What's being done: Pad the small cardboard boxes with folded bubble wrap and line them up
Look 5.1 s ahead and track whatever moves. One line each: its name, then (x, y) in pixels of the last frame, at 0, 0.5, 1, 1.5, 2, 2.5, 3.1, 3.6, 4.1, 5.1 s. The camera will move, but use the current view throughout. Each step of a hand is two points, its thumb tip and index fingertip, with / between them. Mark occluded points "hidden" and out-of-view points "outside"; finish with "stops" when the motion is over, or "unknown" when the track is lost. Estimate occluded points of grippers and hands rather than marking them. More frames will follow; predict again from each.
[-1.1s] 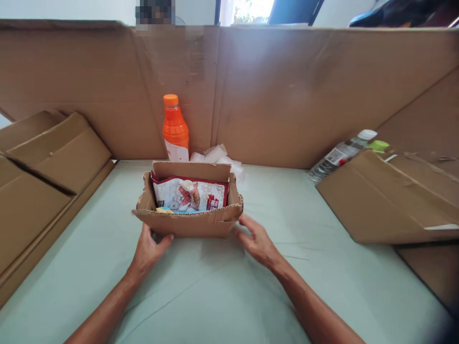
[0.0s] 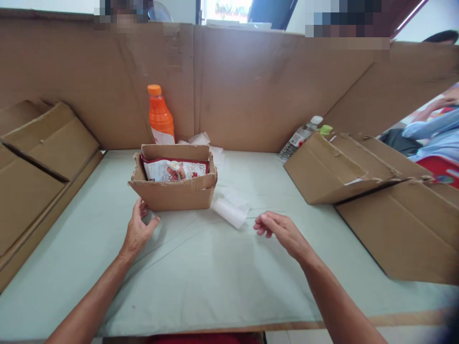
small cardboard box with white and blue snack packets: (176, 180) (180, 167) stops
strip of bubble wrap: (231, 208) (231, 208) (223, 214) (210, 251) (206, 250) (210, 269) (212, 268) (207, 273) (209, 256) (204, 258)
left hand: (160, 214)/(144, 195) (164, 192)/(152, 179) (169, 244)/(163, 223) (191, 261)/(201, 244) (182, 285)/(198, 268) (204, 330)/(215, 301) (206, 322)/(216, 304) (192, 303)/(203, 277) (193, 285)/(192, 254) (195, 290)/(198, 268)
right hand: (259, 213)/(256, 225) (211, 181)/(206, 175) (224, 243)/(220, 229) (224, 236)/(222, 212) (217, 210)/(213, 207) (219, 251)/(213, 247) (224, 203)/(219, 201) (227, 335)/(210, 329) (223, 297)/(223, 275) (219, 307)/(210, 296)

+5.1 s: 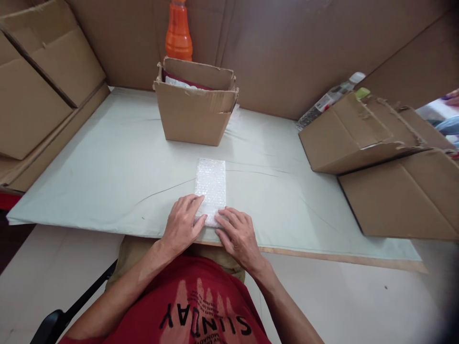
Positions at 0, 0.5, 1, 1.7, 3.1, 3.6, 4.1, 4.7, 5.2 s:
small cardboard box with white and blue snack packets: (196, 105) (196, 105) (196, 105) (196, 105) (196, 160) (198, 167) (256, 172) (275, 184) (410, 205)
strip of bubble wrap: (211, 193) (210, 198) (212, 204) (213, 217) (186, 172) (237, 175) (237, 175) (237, 175) hidden
left hand: (201, 214)/(205, 199) (201, 213)/(204, 197) (199, 209)/(199, 193) (200, 209)/(193, 182) (176, 194)/(193, 188) (161, 194)/(149, 178) (212, 182)/(207, 167) (242, 188)/(231, 171) (266, 232)/(276, 219)
right hand: (219, 228)/(213, 220) (219, 226)/(213, 216) (217, 225)/(213, 213) (218, 217)/(216, 211) (191, 163)/(191, 167) (244, 198)/(246, 177) (274, 211)/(279, 209) (287, 223)/(325, 193) (370, 229)/(433, 241)

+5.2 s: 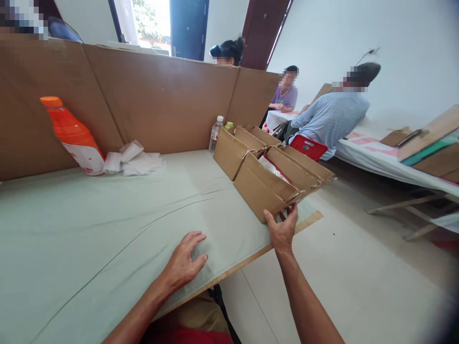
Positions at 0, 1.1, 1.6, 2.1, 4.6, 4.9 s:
small cardboard box with white and blue snack packets: (267, 186) (246, 185) stops
small cardboard box with red and yellow snack packets: outside outside outside outside (117, 198) (105, 193)
strip of bubble wrap: hidden hidden hidden hidden (105, 151) (141, 161)
left hand: (202, 258)/(207, 240) (87, 285)/(96, 271) unknown
right hand: (265, 210)/(292, 200) (222, 246)/(223, 236) unknown

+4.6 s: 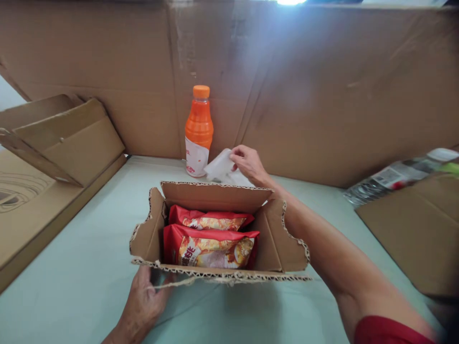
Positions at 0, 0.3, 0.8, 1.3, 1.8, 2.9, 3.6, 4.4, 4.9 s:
small cardboard box with red and yellow snack packets: (217, 239) (213, 237) (205, 237) (213, 243) (202, 240) stops
strip of bubble wrap: (221, 165) (285, 212) (312, 330) (312, 330) (312, 330) outside outside outside outside
left hand: (170, 271)/(164, 261) (171, 269)/(163, 247) (172, 272)/(161, 251) (168, 269)/(160, 248) (158, 269)/(144, 236) outside outside outside outside
right hand: (232, 157)/(229, 158) (295, 208)/(293, 202) outside (261, 293)/(254, 261) (306, 329)/(281, 300) outside outside outside outside

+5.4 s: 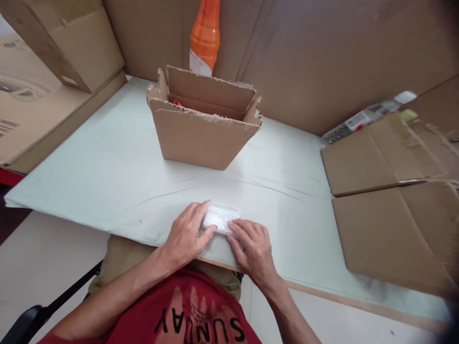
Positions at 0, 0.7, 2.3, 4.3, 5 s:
small cardboard box with red and yellow snack packets: (203, 120) (203, 120) (209, 125) (223, 191) (232, 187)
strip of bubble wrap: (221, 219) (217, 236) hidden (213, 187) (213, 187)
left hand: (210, 224)/(212, 204) (206, 235)/(207, 201) (172, 137)/(182, 111) (199, 196)/(192, 179) (218, 192)/(212, 178)
right hand: (232, 234)/(227, 225) (225, 246)/(226, 218) unknown

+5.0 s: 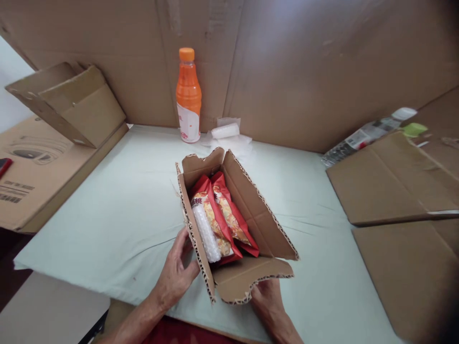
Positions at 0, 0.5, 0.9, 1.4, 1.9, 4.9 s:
small cardboard box with red and yellow snack packets: (228, 227) (223, 223) (311, 188) (339, 186) (346, 184) (289, 168)
small cardboard box with red snack packets: (75, 105) (75, 105) hidden hidden hidden (119, 182)
left hand: (203, 250)/(201, 225) (215, 255)/(210, 225) (297, 215)/(284, 188) (323, 219)/(309, 189) (335, 224)/(320, 185) (75, 209)/(97, 203)
right hand: (242, 268)/(240, 264) (257, 264)/(252, 249) (319, 232)/(321, 223) (349, 237)/(358, 228) (332, 236)/(342, 223) unknown

